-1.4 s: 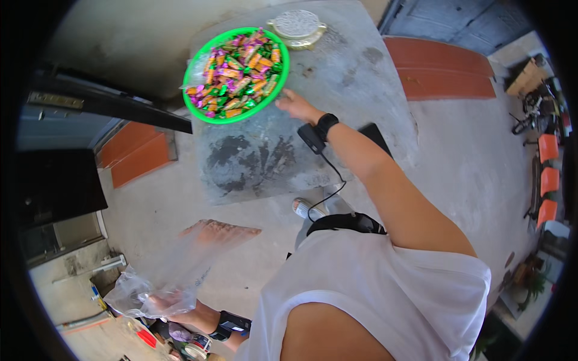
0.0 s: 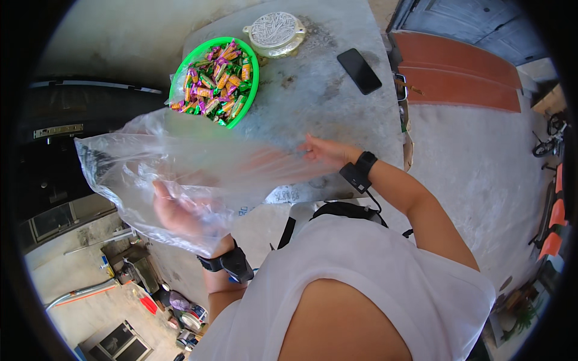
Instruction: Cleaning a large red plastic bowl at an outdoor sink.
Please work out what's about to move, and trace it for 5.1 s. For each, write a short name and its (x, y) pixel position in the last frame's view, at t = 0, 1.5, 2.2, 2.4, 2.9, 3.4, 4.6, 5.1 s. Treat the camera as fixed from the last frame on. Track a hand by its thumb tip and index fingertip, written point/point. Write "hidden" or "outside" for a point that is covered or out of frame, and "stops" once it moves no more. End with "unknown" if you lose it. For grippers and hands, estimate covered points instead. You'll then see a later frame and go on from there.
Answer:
clear plastic bag: (194, 176) (303, 124) (254, 116) (237, 121) (234, 125) (221, 143) (151, 236) (149, 225)
pile of peanuts: (262, 167) (340, 117) (302, 100) (291, 107) (294, 128) (287, 115) (287, 115) (289, 109)
left hand: (150, 183)/(169, 163) (294, 159)/(292, 154) (191, 151)/(186, 149) (171, 156)/(165, 154) (151, 132)/(147, 127) (127, 139)/(122, 131) (142, 244)/(132, 244) (139, 236)/(133, 231)
right hand: (306, 137)/(298, 153) (373, 106)/(373, 104) (346, 48)/(345, 46) (343, 30)/(345, 33) outside/(339, 1) outside (303, 164)/(307, 134) (276, 120)/(278, 96)

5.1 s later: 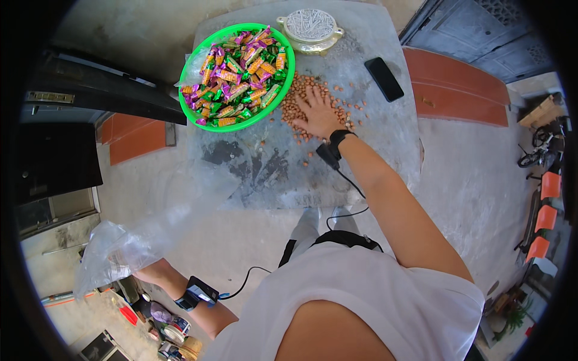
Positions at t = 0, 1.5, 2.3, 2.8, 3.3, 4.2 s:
green basket of wrapped candies: (238, 78) (238, 78) (226, 75) (222, 62) stops
clear plastic bag: (144, 230) (406, 146) (412, 136) (421, 159) (428, 176) (425, 170)
pile of peanuts: (313, 108) (311, 119) (311, 119) (311, 119) (322, 124) (308, 118)
left hand: (132, 243)/(123, 237) (277, 185)/(248, 187) (231, 112)/(238, 106) (220, 104)/(228, 103) (309, 86)/(308, 72) (352, 126)/(359, 110)
right hand: (296, 119)/(301, 94) (410, 161)/(411, 161) (423, 155)/(419, 148) (430, 188)/(427, 181) (436, 204)/(432, 197) (433, 200)/(430, 192)

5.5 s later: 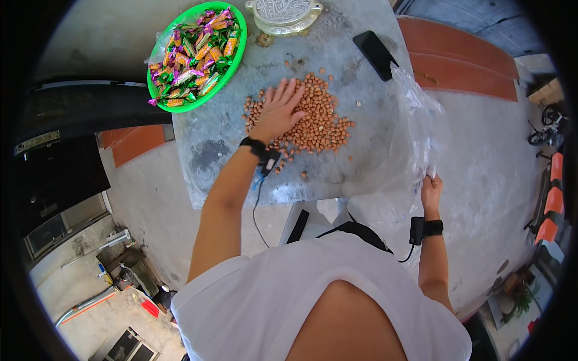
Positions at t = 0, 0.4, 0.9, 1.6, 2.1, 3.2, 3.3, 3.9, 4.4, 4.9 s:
clear plastic bag: (411, 144) (407, 154) (412, 153) (414, 157) (410, 151) (402, 149) (404, 149) (404, 153) (404, 158) (401, 156)
pile of peanuts: (300, 116) (297, 116) (294, 117) (288, 117) (291, 119) (296, 113) (296, 113) (304, 117) (298, 116) (288, 115)

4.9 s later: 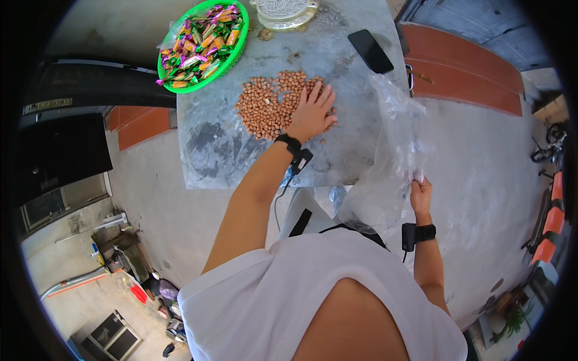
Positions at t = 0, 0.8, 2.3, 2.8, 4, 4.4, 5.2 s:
clear plastic bag: (393, 153) (385, 147) (214, 158) (195, 177) (196, 140) (200, 135) (201, 134)
left hand: (336, 120)/(336, 95) (303, 117)/(293, 94) (236, 166)/(207, 154) (188, 172)/(174, 166) (207, 137)/(202, 120) (212, 131)/(205, 117) unknown
right hand: (413, 181)/(408, 176) (409, 174)/(403, 170) (257, 170)/(256, 168) (243, 192)/(237, 166) (224, 115)/(233, 107) (244, 63)/(249, 66) (243, 55)/(241, 57)

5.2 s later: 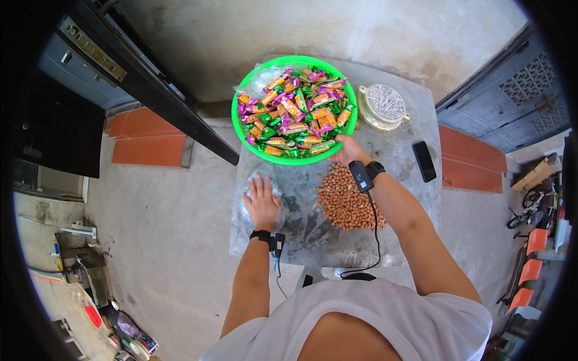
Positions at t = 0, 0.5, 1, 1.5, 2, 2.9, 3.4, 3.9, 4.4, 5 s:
green basket of wrapped candies: (294, 110) (281, 111) (289, 101) (289, 105) (301, 88) (470, 180) (434, 243) stops
clear plastic bag: (260, 198) (261, 198) (258, 197) (255, 195) (255, 194) (251, 183) (248, 188) (271, 203) stops
pile of peanuts: (350, 197) (350, 197) (350, 197) (350, 197) (350, 197) (350, 197) (350, 197) (362, 192) (358, 194) (367, 200)
right hand: (333, 136)/(325, 136) (310, 135)/(302, 137) (321, 124)/(313, 126) (313, 129)/(306, 131) (345, 115)/(334, 117) (478, 223)/(473, 216) (430, 284)/(427, 272) (421, 285)/(419, 274) stops

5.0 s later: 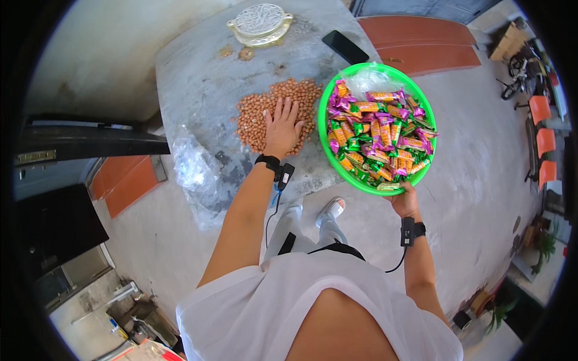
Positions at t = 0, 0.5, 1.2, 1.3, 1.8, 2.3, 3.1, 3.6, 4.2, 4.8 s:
black smartphone: (345, 48) (345, 48) (345, 48) (349, 49) (344, 57) (219, 88) (204, 112) (204, 112) hidden hidden
left hand: (299, 123)/(294, 103) (280, 131)/(272, 110) (324, 75)/(337, 57) (328, 69)/(346, 50) (334, 61)/(340, 50) (235, 98)/(215, 94) (218, 178)/(217, 176) (253, 329)/(255, 329) outside unknown
right hand: (401, 181)/(391, 172) (409, 186)/(393, 180) (413, 234)/(403, 227) (413, 235)/(403, 230) (411, 221)/(403, 219) (398, 213)/(392, 209) (354, 202)/(356, 202) (250, 234)/(253, 233) (156, 351)/(150, 343) unknown

